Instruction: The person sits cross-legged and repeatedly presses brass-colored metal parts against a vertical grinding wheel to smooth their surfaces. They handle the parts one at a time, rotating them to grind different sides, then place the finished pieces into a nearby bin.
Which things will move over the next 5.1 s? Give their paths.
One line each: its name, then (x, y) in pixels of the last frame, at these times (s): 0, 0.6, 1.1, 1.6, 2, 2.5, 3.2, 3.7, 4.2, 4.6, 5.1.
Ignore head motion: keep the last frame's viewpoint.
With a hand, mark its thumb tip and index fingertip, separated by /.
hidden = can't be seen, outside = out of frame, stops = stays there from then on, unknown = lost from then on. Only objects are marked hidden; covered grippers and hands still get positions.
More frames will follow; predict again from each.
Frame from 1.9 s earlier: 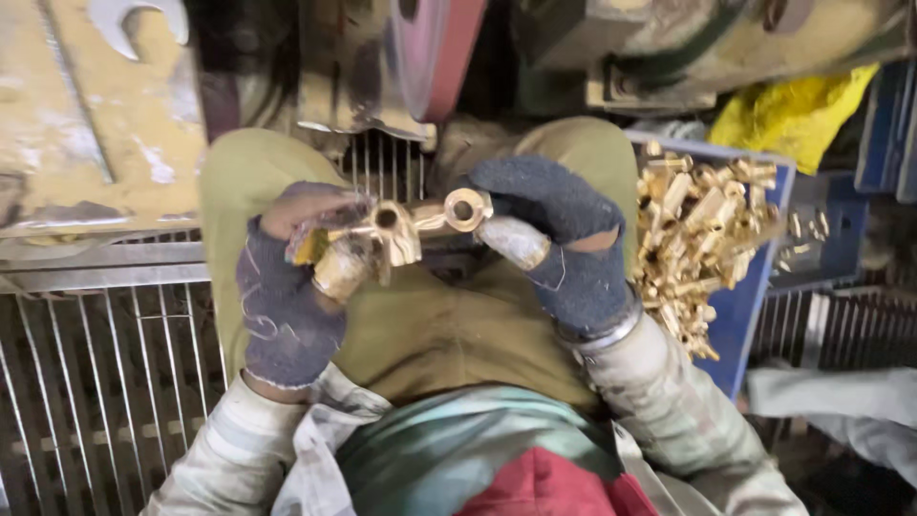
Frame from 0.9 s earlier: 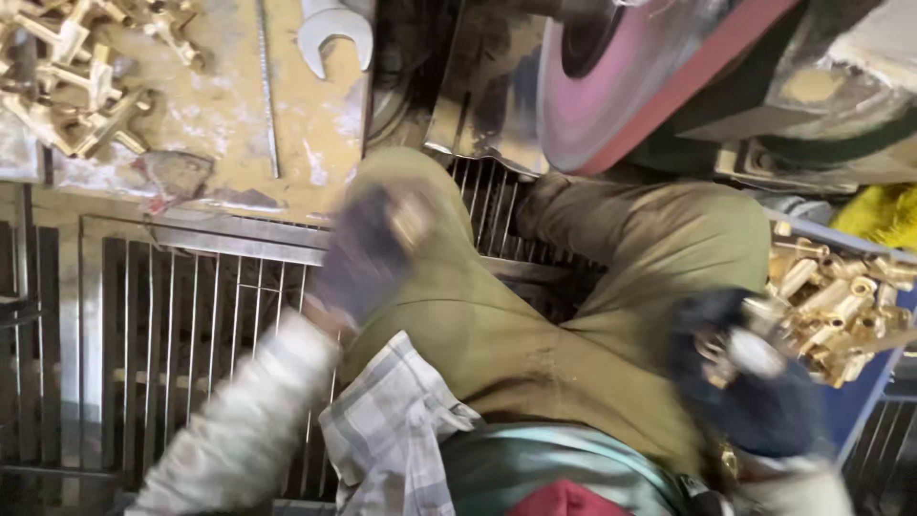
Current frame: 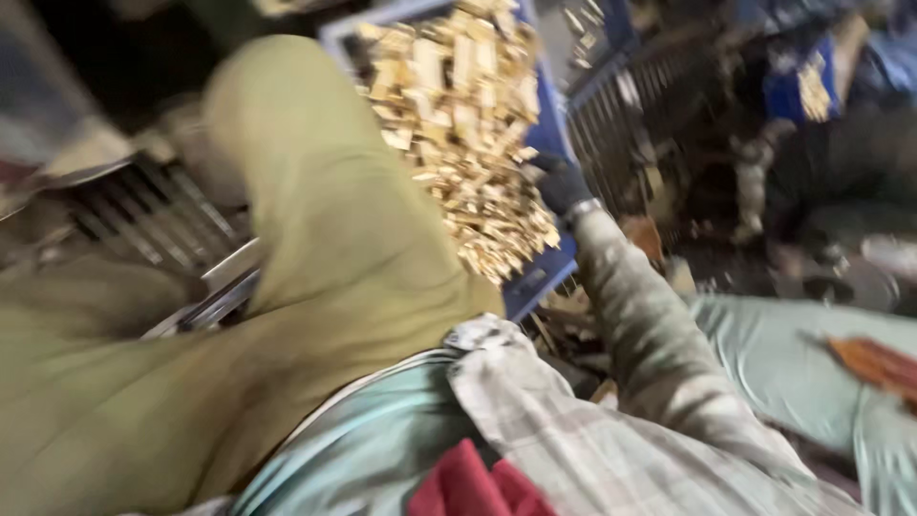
brass pipe fitting: (179, 327) (289, 318) (271, 300) (196, 191) (200, 199) (203, 203) (202, 255) (295, 334) (232, 262) (198, 199) (181, 195)
worn yellow cloth pad: hidden (252, 365) (212, 337) (164, 225) (172, 219) (171, 208) (121, 261) (196, 359) (176, 277) (177, 223) (170, 220)
left hand: (169, 256)/(166, 219) (240, 333)/(242, 290) (226, 337)/(201, 287) (148, 208)/(149, 187) (170, 205)/(155, 187) (163, 228)/(163, 220) (147, 268)/(121, 232) (265, 365)/(216, 291) (201, 284)/(172, 234) (176, 242)/(172, 222) (192, 226)/(183, 193)
right hand: (523, 173)/(525, 159) (347, 325)/(302, 298) (291, 341)/(258, 266) (215, 237)/(178, 163) (196, 243)/(169, 178) (169, 226)/(163, 199) (230, 309)/(188, 229) (320, 384)/(270, 307) (266, 301)/(222, 207) (199, 245)/(169, 161) (181, 214)/(161, 157)

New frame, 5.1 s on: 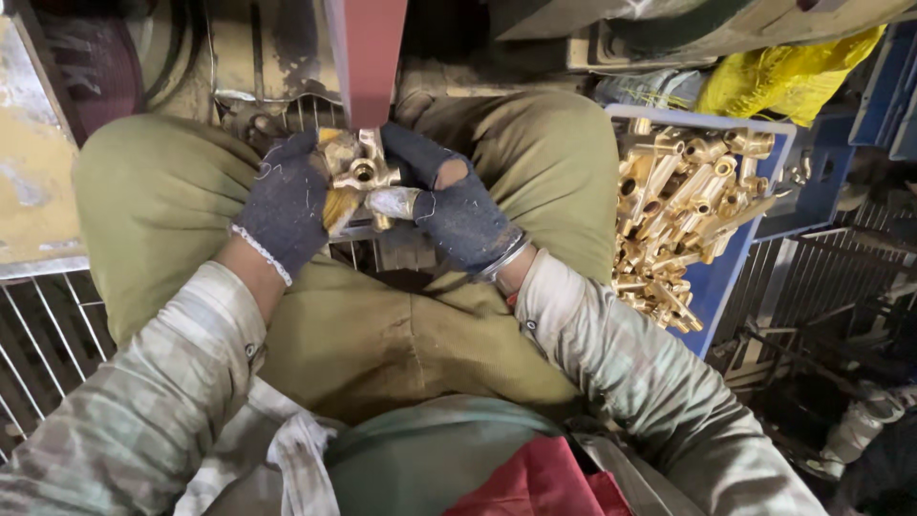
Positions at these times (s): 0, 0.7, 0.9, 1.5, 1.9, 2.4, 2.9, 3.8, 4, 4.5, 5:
brass pipe fitting: (367, 169) (417, 251) (440, 365) (416, 305) (408, 163) (382, 143) (340, 135) (388, 153) (372, 142) (369, 140) (387, 150)
worn yellow cloth pad: (338, 179) (363, 252) (354, 377) (334, 312) (331, 197) (323, 156) (313, 119) (333, 179) (333, 173) (341, 170) (348, 176)
left hand: (354, 193)/(361, 160) (366, 248)/(360, 238) (373, 373)/(369, 314) (339, 305)/(343, 259) (344, 194)/(320, 147) (288, 128)/(318, 127) (326, 130)/(327, 114) (355, 178)/(333, 135) (334, 161)/(309, 127) (325, 157)/(319, 134) (346, 156)/(335, 152)
right hand: (373, 202)/(373, 132) (436, 320)/(417, 212) (487, 413)/(444, 309) (429, 332)/(446, 259) (421, 199)/(431, 119) (381, 162)/(385, 111) (361, 146)/(377, 141) (414, 167)/(420, 103) (402, 143)/(396, 94) (406, 112)/(396, 108) (423, 127)/(417, 145)

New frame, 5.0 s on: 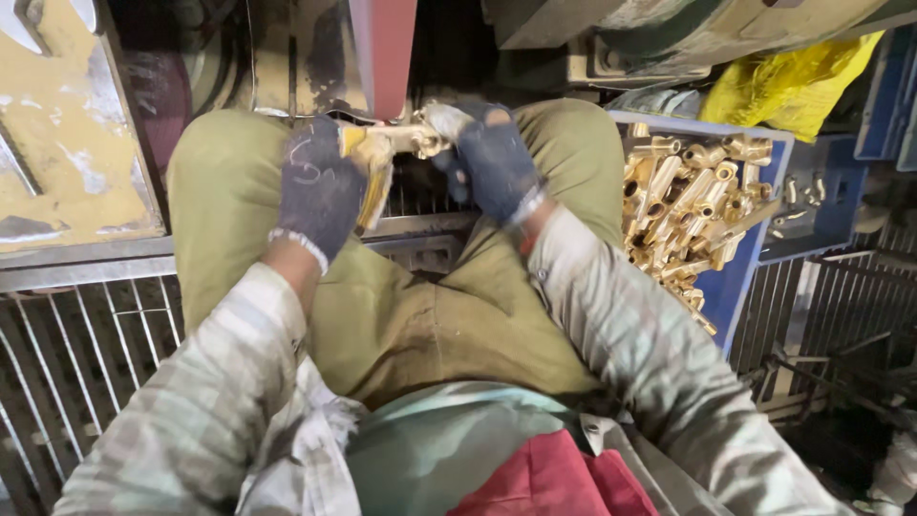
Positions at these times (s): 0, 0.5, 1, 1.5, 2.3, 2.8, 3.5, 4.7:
brass pipe fitting: (404, 139) (391, 127) (385, 129) (377, 130) (466, 297) (421, 287) (373, 126) (382, 145)
worn yellow cloth pad: (368, 166) (347, 154) (344, 160) (345, 159) (332, 297) (341, 298) (324, 150) (316, 173)
left hand: (367, 148)/(357, 145) (360, 146)/(345, 113) (339, 141)/(334, 123) (341, 150)/(331, 136) (363, 296)/(373, 250) (364, 309)/(358, 248) (312, 129)/(315, 124) (332, 176)/(316, 140)
right hand: (436, 114)/(431, 132) (422, 134)/(416, 88) (418, 119)/(410, 98) (411, 120)/(404, 105) (453, 343)/(439, 216) (442, 309)/(434, 227) (392, 139)/(418, 121) (442, 163)/(446, 134)

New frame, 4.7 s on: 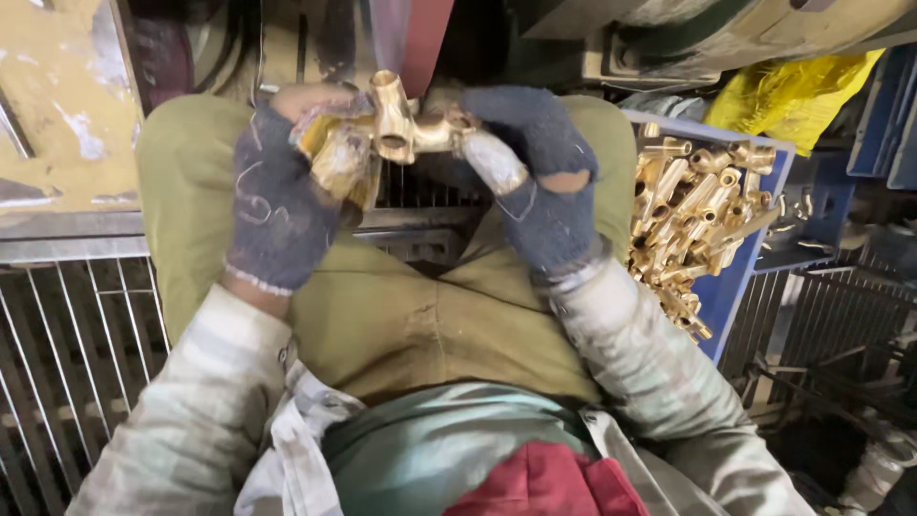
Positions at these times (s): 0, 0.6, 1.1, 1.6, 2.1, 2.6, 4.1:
brass pipe fitting: (410, 126) (385, 117) (385, 110) (379, 110) (395, 143) (568, 245) hidden
worn yellow cloth pad: (341, 152) (345, 148) (340, 145) (331, 131) (333, 183) (427, 291) (321, 295)
left hand: (357, 156)/(342, 118) (323, 141)/(323, 113) (323, 142)/(333, 112) (321, 135)/(325, 121) (337, 182)/(332, 148) (408, 296)/(411, 259) (361, 307)/(351, 256)
right hand: (470, 148)/(474, 119) (432, 92)/(426, 103) (432, 94)/(427, 104) (427, 98)/(424, 110) (458, 128)/(448, 120) (599, 230)/(572, 198) (432, 324)/(436, 243)

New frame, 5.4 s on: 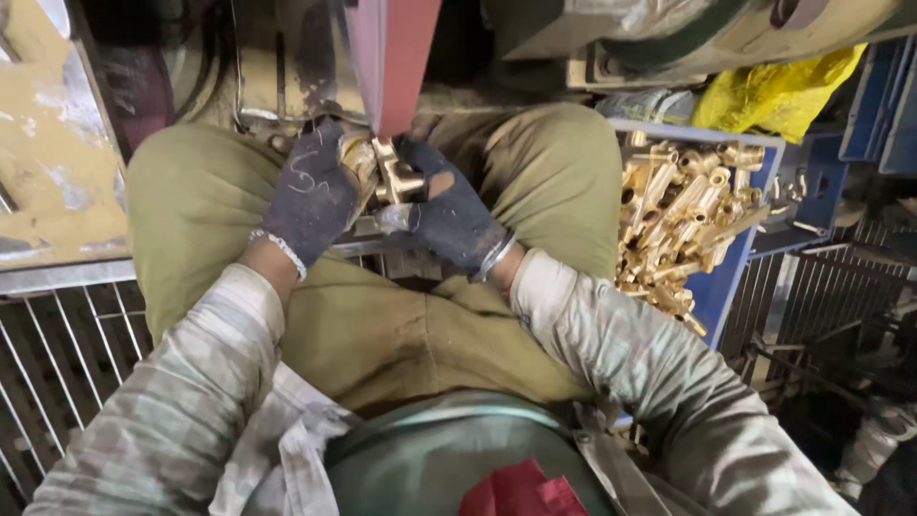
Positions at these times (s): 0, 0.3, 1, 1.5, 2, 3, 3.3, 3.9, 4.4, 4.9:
brass pipe fitting: (391, 175) (388, 175) (377, 151) (447, 361) (448, 289) (380, 171) (376, 160) (434, 333) (425, 256) (400, 141)
worn yellow cloth pad: (358, 166) (357, 157) (350, 162) (389, 370) (401, 295) (356, 183) (353, 173) (350, 268) (349, 277) (344, 164)
left hand: (364, 175)/(366, 154) (353, 173)/(353, 152) (352, 184)/(350, 176) (449, 386)/(441, 306) (420, 299)/(424, 238) (371, 200)/(379, 170) (367, 179)/(362, 151) (354, 273)/(350, 231) (369, 280)/(362, 238) (335, 155)/(332, 131)
right hand: (381, 217)/(380, 143) (377, 216)/(369, 168) (387, 174)/(383, 181) (474, 420)/(441, 318) (441, 333)/(455, 242) (386, 199)/(388, 140) (380, 156)/(372, 142) (478, 364)/(428, 280) (440, 276)/(449, 217) (409, 159)/(406, 76)

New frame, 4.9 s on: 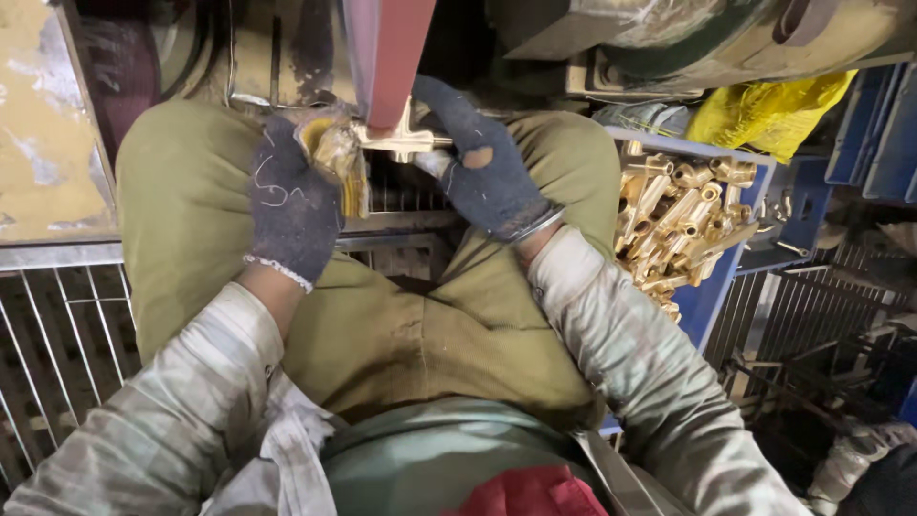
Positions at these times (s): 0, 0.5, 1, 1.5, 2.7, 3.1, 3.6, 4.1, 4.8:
brass pipe fitting: (396, 138) (381, 142) (421, 206) (387, 143) (399, 141) (399, 163) (383, 137) (375, 136) (411, 205)
worn yellow cloth pad: (337, 158) (326, 140) (335, 217) (340, 160) (356, 170) (340, 180) (341, 166) (333, 167) (350, 230)
left hand: (328, 149)/(326, 123) (320, 142)/(324, 128) (341, 228)/(335, 184) (363, 163)/(339, 117) (347, 153)/(340, 143) (366, 179)/(350, 133) (334, 148)/(323, 129) (337, 145)/(319, 130) (367, 240)/(349, 203)
right hand: (404, 156)/(406, 71) (387, 146)/(387, 99) (446, 247)/(453, 167) (413, 148)/(416, 100) (421, 110)/(407, 142) (431, 164)/(430, 110) (411, 108)/(399, 123) (406, 111)/(398, 106) (425, 237)/(439, 154)

